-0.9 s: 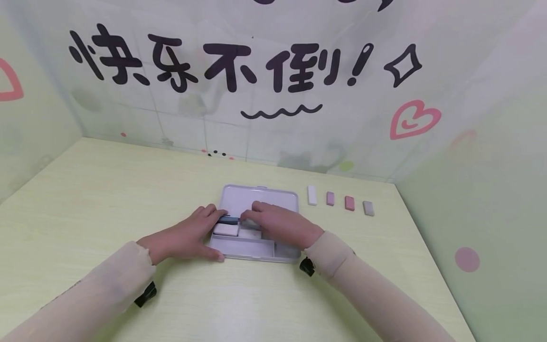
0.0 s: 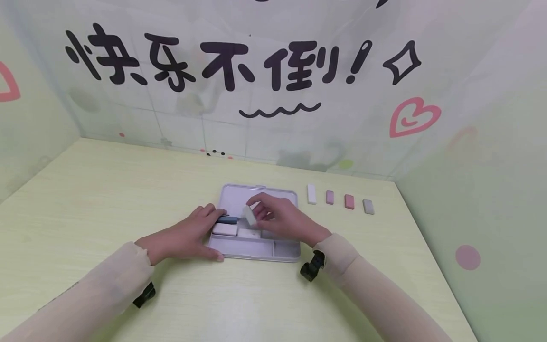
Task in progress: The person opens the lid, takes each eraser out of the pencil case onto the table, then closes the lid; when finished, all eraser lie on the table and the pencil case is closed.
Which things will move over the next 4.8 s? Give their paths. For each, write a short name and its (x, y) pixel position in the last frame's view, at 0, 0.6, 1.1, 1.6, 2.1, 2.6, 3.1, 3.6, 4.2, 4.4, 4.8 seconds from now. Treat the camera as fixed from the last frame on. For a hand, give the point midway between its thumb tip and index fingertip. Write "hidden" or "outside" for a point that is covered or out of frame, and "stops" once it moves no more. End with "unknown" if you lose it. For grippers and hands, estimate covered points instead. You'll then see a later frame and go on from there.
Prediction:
gray-green eraser: (249, 216) (278, 206) (340, 199) (376, 202) (387, 207) stops
right hand: (250, 218) (280, 209) (341, 202) (376, 203) (389, 209) (389, 211) (392, 212) (393, 208) (314, 200) (285, 216) (252, 232)

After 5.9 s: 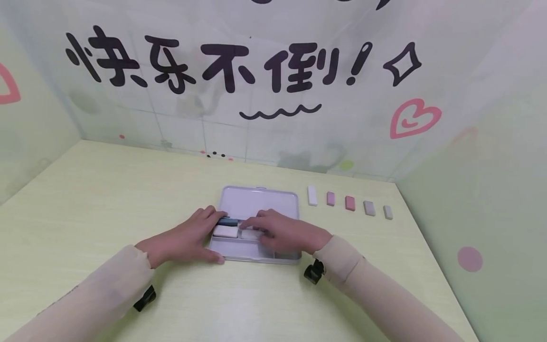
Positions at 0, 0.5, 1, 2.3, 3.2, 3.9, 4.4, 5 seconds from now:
white eraser: (251, 235) (252, 234) (254, 233) (312, 214) (318, 225) stops
right hand: (250, 235) (252, 235) (253, 233) (315, 216) (321, 227) (323, 224) (297, 214) (239, 226)

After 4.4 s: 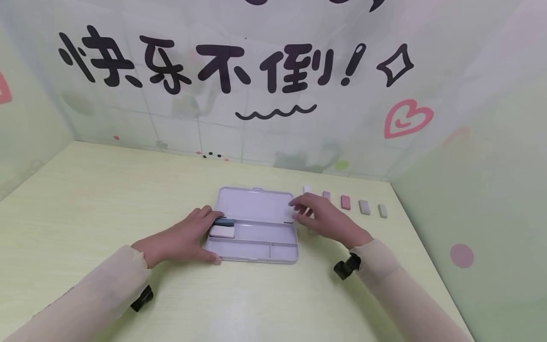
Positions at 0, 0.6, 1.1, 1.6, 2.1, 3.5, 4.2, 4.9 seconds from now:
dark blue eraser: (225, 221) (225, 221) (226, 222) (227, 222) (233, 222) (318, 218) (329, 225) (329, 226)
right hand: (293, 214) (235, 226) (223, 225) (224, 222) (233, 223) (323, 221) (335, 228) (334, 223)

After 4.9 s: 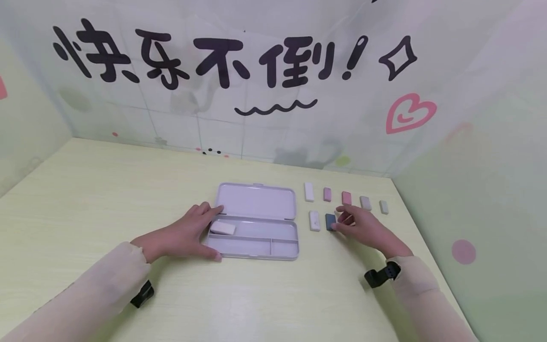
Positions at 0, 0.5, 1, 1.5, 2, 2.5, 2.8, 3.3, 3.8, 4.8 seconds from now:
pale pink eraser: (223, 227) (223, 227) (223, 227) (223, 227) (224, 226) (227, 225) (229, 224) (232, 223) (240, 222) (311, 210)
right hand: (335, 219) (288, 211) (243, 222) (226, 229) (224, 227) (226, 225) (228, 227) (231, 226) (239, 224) (314, 213)

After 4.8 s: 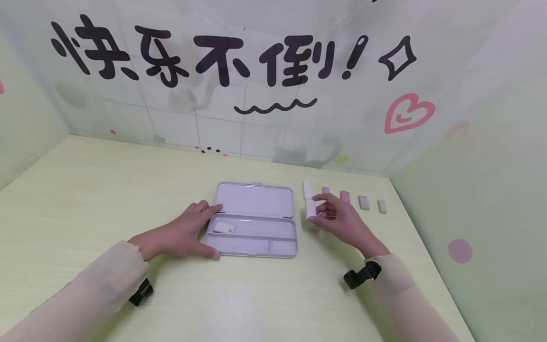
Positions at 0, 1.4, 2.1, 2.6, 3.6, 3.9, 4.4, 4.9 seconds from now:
pale pink eraser: (310, 209) (350, 224) stops
white eraser with small print: (224, 228) (224, 228) (224, 228) (224, 228) (220, 228) (223, 227) (228, 226) (251, 216)
right hand: (312, 212) (353, 228) (318, 210) (244, 222) (218, 227) (222, 227) (227, 227) (253, 219)

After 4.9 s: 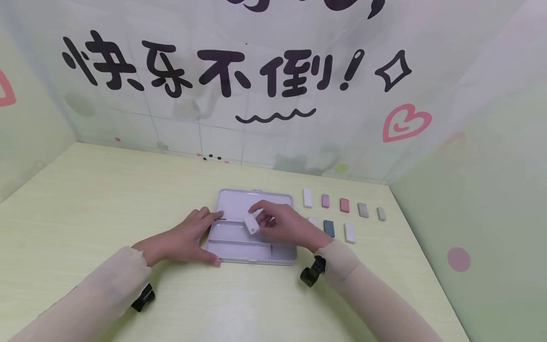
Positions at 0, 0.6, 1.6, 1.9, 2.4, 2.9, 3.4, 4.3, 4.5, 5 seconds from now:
white eraser with small print: (251, 223) (304, 217) (366, 232) (369, 235) stops
right hand: (254, 226) (308, 221) (372, 236) (375, 239) (374, 240) (376, 230) (320, 200) (286, 195) (286, 195) (289, 190)

